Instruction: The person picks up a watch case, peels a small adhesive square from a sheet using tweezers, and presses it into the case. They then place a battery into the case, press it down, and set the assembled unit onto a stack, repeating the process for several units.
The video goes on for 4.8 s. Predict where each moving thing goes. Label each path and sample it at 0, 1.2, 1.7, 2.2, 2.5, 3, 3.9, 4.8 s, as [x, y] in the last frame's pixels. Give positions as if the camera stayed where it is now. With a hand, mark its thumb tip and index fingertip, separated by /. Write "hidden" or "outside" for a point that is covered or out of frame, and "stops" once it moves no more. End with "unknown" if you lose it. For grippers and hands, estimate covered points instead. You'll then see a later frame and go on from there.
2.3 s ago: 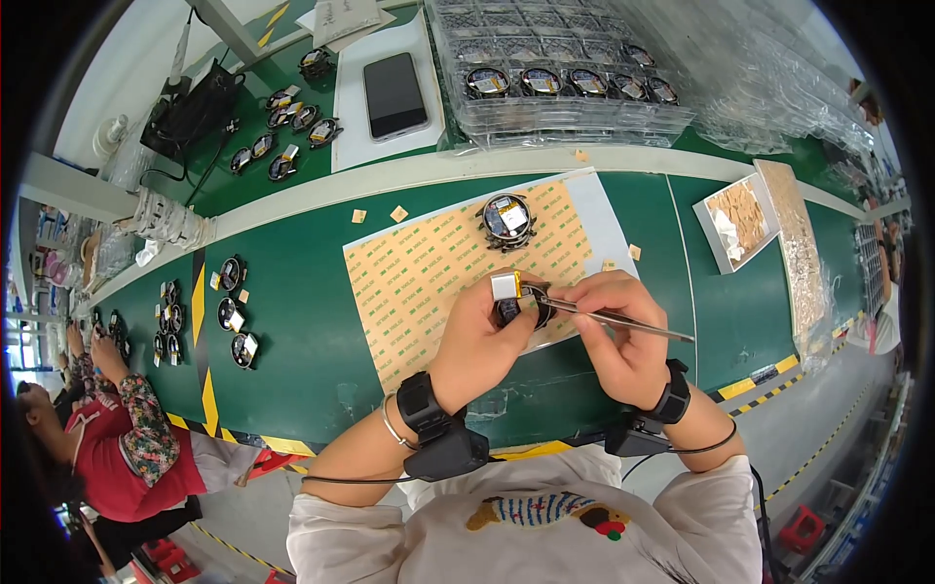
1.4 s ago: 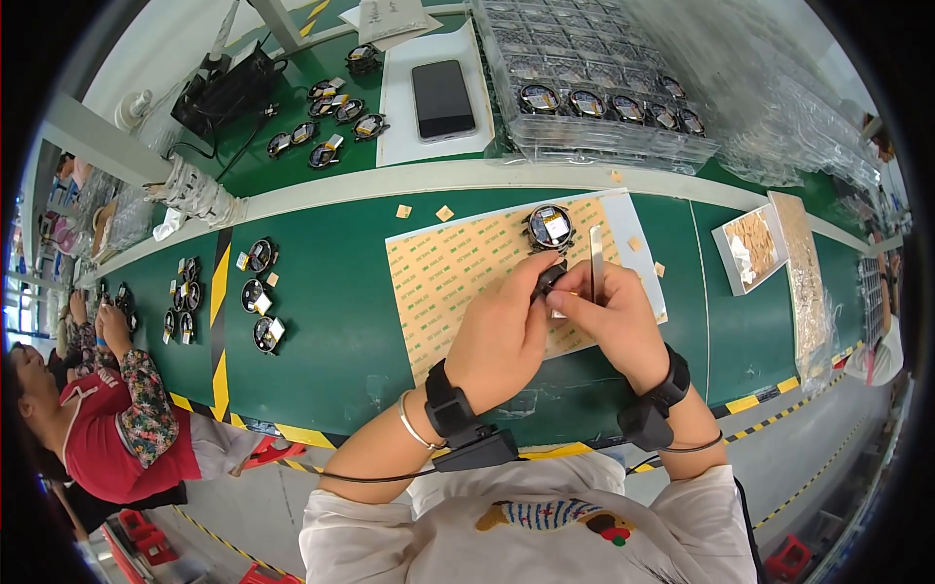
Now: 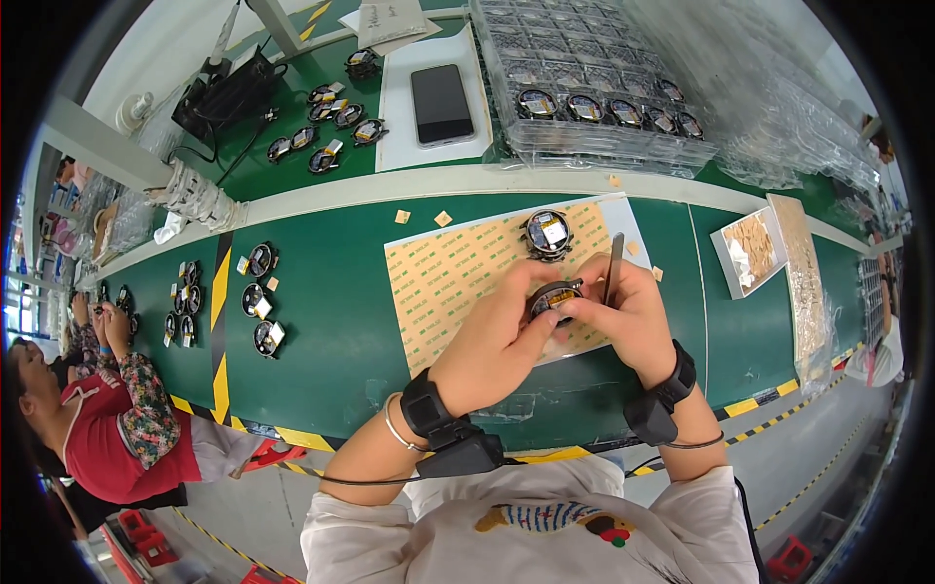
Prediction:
metal tweezers: [614, 267] [588, 196] [647, 220] [668, 260] [641, 290] [640, 291] [670, 256] [643, 274]
black watch case with battery: [555, 301] [545, 232] [553, 228] stops
black watch case with battery: [269, 339] [264, 341] [400, 303] [548, 294] [559, 304] [565, 305] [544, 298] [560, 303]
left hand: [552, 318]/[561, 292] [273, 347]/[261, 322] [384, 295]/[395, 276] [519, 285]/[540, 265] [541, 312]/[556, 278] [542, 310]/[559, 281] [532, 293]/[550, 286] [548, 313]/[564, 278]
right hand: [566, 304]/[585, 296] [570, 223]/[568, 208] [635, 216]/[617, 218] [663, 259]/[642, 253] [620, 299]/[616, 279] [611, 302]/[612, 281] [647, 268]/[643, 254] [622, 276]/[620, 271]

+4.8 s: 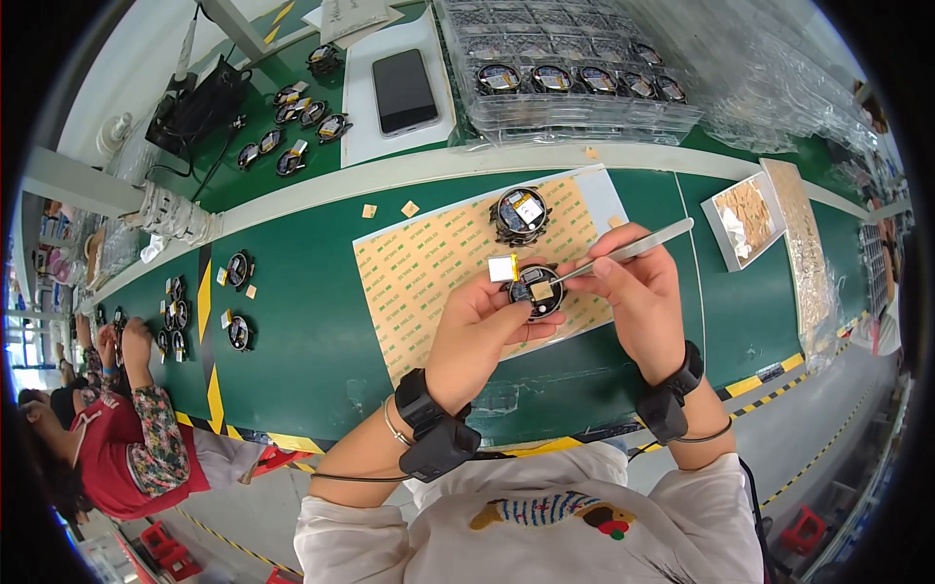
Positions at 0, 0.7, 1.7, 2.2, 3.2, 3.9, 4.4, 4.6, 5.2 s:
metal tweezers: [625, 253] [619, 307] [581, 255] [599, 258] [598, 282] [557, 264] [550, 168] [578, 163] [661, 198]
black watch case with battery: [536, 291] [522, 298] [538, 288] [534, 290] [536, 290] [538, 309] [515, 217] [519, 210] [522, 206]
left hand: [526, 301]/[541, 263] [528, 301]/[537, 282] [526, 301]/[534, 252] [530, 296]/[540, 259] [534, 304]/[542, 265] [544, 322]/[544, 299] [261, 314]/[253, 302] [228, 365]/[221, 356] [241, 335]/[225, 317]
right hand: [603, 256]/[600, 251] [579, 306]/[575, 291] [574, 281]/[575, 283] [556, 298]/[567, 294] [560, 295]/[574, 292] [541, 306]/[538, 291] [528, 198]/[532, 178] [556, 185]/[567, 158] [659, 184]/[640, 176]

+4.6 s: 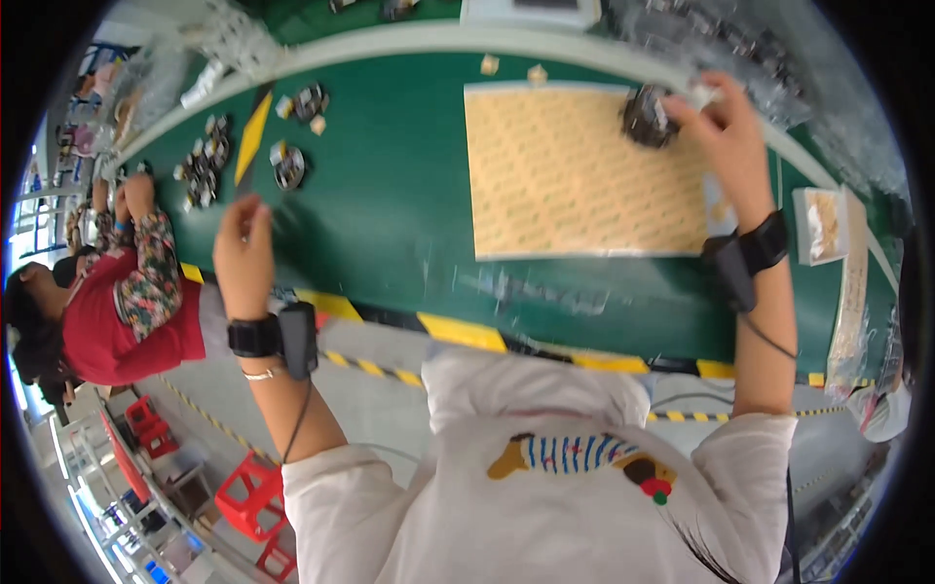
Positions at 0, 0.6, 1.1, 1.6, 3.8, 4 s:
metal tweezers: [704, 96] [770, 159] [763, 188] hidden hidden hidden
black watch case with battery: [289, 168] [296, 156] [315, 155] [645, 122] [580, 108] [585, 105]
left hand: [263, 209]/[255, 201] [284, 180]/[269, 161] [309, 163]/[296, 158] [631, 126]/[637, 125] [564, 104]/[565, 86] [563, 103]/[564, 86]
right hand: [680, 107]/[693, 89] [773, 145]/[755, 132] [772, 181]/[747, 170] [725, 193]/[725, 185] unknown

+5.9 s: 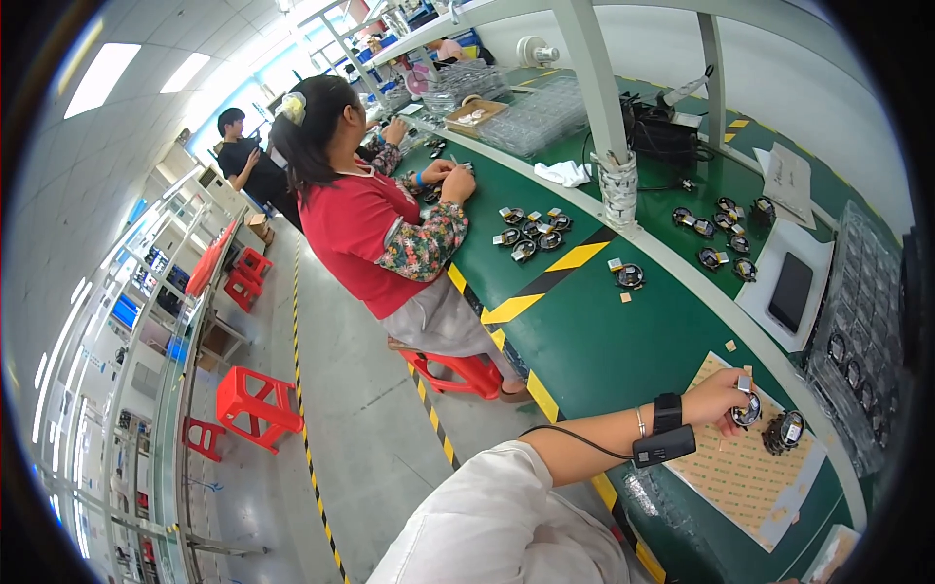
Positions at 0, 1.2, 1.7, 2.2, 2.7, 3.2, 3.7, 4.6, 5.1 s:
metal tweezers: hidden [806, 519] [818, 511] [814, 510] [812, 502] [819, 505] [791, 504] [759, 472] [781, 478]
black watch case with battery: [745, 410] [749, 416] [749, 413] [749, 416] [734, 441] [732, 447] [747, 473] [724, 431] [735, 440]
small adhesive square: hidden hidden hidden hidden hidden [784, 489] [745, 476] hidden hidden
left hand: [742, 401]/[751, 391] [744, 411]/[759, 401] [748, 404]/[758, 398] [746, 407]/[756, 402] [735, 431]/[745, 430] [732, 440]/[747, 442] [743, 468]/[762, 463] [727, 444]/[736, 439] [735, 439]/[744, 435]

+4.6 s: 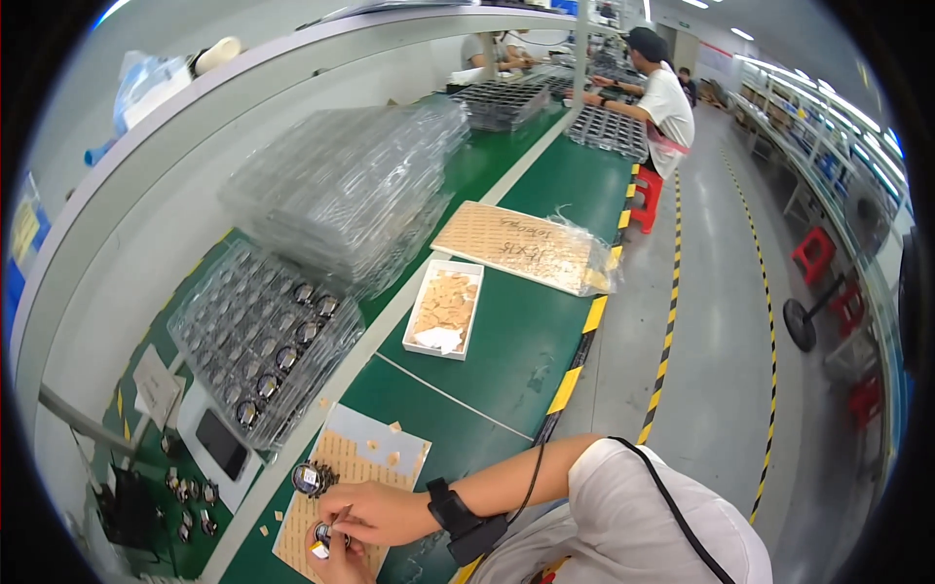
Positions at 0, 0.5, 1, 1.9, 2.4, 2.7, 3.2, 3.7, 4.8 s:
metal tweezers: [339, 518] [342, 487] [338, 533] [335, 505] [352, 495] [363, 488] [373, 497] [359, 479] [311, 424]
black watch case with battery: [327, 537] [322, 542] [357, 535] [343, 534] [355, 518] [355, 519] [355, 516] [361, 512] [319, 453]
left hand: [337, 531]/[334, 519] [320, 544]/[318, 530] [363, 538]/[341, 522] [339, 533]/[333, 514] [363, 524]/[343, 498] [348, 528]/[339, 504] [349, 527]/[337, 505] [357, 526]/[342, 505] outside
right hand: [341, 523]/[337, 518] [337, 508]/[336, 506] [347, 537]/[347, 520] [344, 524]/[351, 513] [351, 507]/[359, 499] [360, 518]/[364, 510] [361, 520]/[363, 517] [364, 511]/[365, 499] [316, 452]/[311, 442]

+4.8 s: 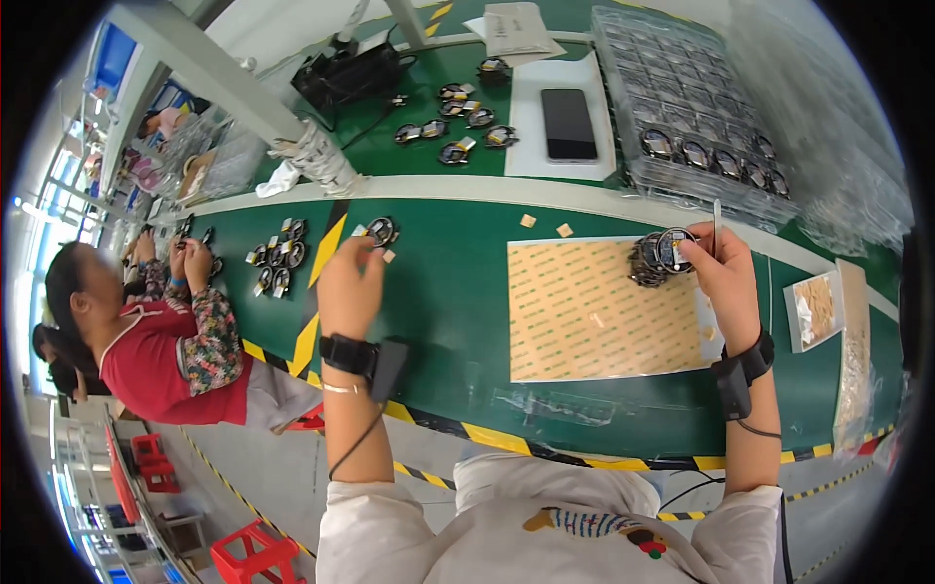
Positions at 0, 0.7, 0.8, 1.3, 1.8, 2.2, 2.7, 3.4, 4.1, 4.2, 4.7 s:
metal tweezers: [716, 234] [737, 275] [738, 276] [743, 283] stops
black watch case with battery: [675, 250] [659, 251] [659, 251] [652, 260] hidden hidden hidden hidden hidden hidden hidden
black watch case with battery: [381, 232] [371, 247] [372, 248] [378, 251] [378, 247] [378, 247] [378, 247] [378, 247] [378, 247] [378, 247] hidden
stack of black watch cases: [650, 263] [650, 263] [650, 263] [648, 265] [702, 151] [663, 94] [712, 109] [742, 116] [749, 114] [744, 112] hidden
left hand: [385, 252]/[372, 239] [385, 249]/[372, 227] [386, 251]/[372, 229] [386, 256]/[376, 230] [374, 328]/[360, 294] [346, 365]/[337, 348] [347, 356]/[335, 347] [347, 352]/[335, 344] [347, 352]/[333, 341] [344, 341]/[330, 330] [355, 237]/[341, 223]
right hand: [682, 248]/[685, 237] [732, 290]/[737, 254] [701, 273]/[706, 227] [650, 289]/[640, 241] [677, 173]/[692, 140] [642, 103]/[676, 82] [688, 113]/[721, 108] [722, 114]/[750, 119] [742, 108]/[756, 113] [758, 114]/[769, 122] [739, 298]/[747, 299]

